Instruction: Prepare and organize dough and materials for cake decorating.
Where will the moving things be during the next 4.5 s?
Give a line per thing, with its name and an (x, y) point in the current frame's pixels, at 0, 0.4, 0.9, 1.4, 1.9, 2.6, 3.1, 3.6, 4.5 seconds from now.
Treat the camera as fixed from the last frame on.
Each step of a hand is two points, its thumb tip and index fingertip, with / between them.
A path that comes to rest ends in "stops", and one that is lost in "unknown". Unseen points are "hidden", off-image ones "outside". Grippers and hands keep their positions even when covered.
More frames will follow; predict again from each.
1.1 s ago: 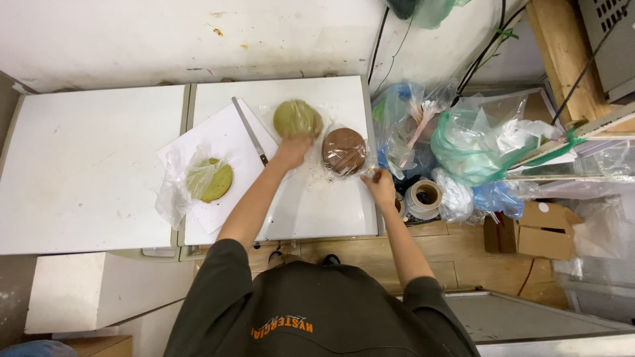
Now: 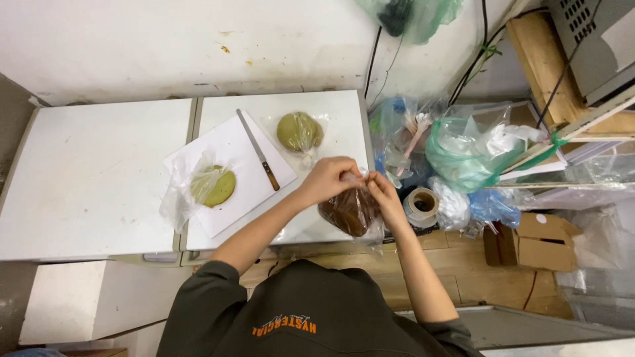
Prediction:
brown cake in clear plastic bag: (349, 208) (325, 213) (316, 226) (330, 186) (328, 180) (317, 185) (317, 185) (317, 185) (352, 189)
yellow rubber band: hidden hidden (323, 196) hidden hidden (300, 192) stops
clear plastic glove: (187, 190) (187, 190) (187, 190) (187, 190) (187, 190) (146, 175) (127, 196) (108, 197) (314, 225)
left hand: (362, 186)/(356, 177) (341, 206)/(344, 178) (321, 177)/(324, 185) (273, 156)/(280, 150) (288, 207)/(284, 204) (182, 193)/(168, 195) (200, 203)/(195, 203) (171, 183)/(210, 172) (347, 208)/(353, 217)
right hand: (367, 182)/(364, 180) (343, 195)/(342, 187) (333, 210)/(333, 208) (342, 178)/(342, 178) (342, 219)/(340, 208) (324, 253)/(322, 249) (194, 226)/(199, 207) (202, 252)/(204, 249) (349, 220)/(348, 226)

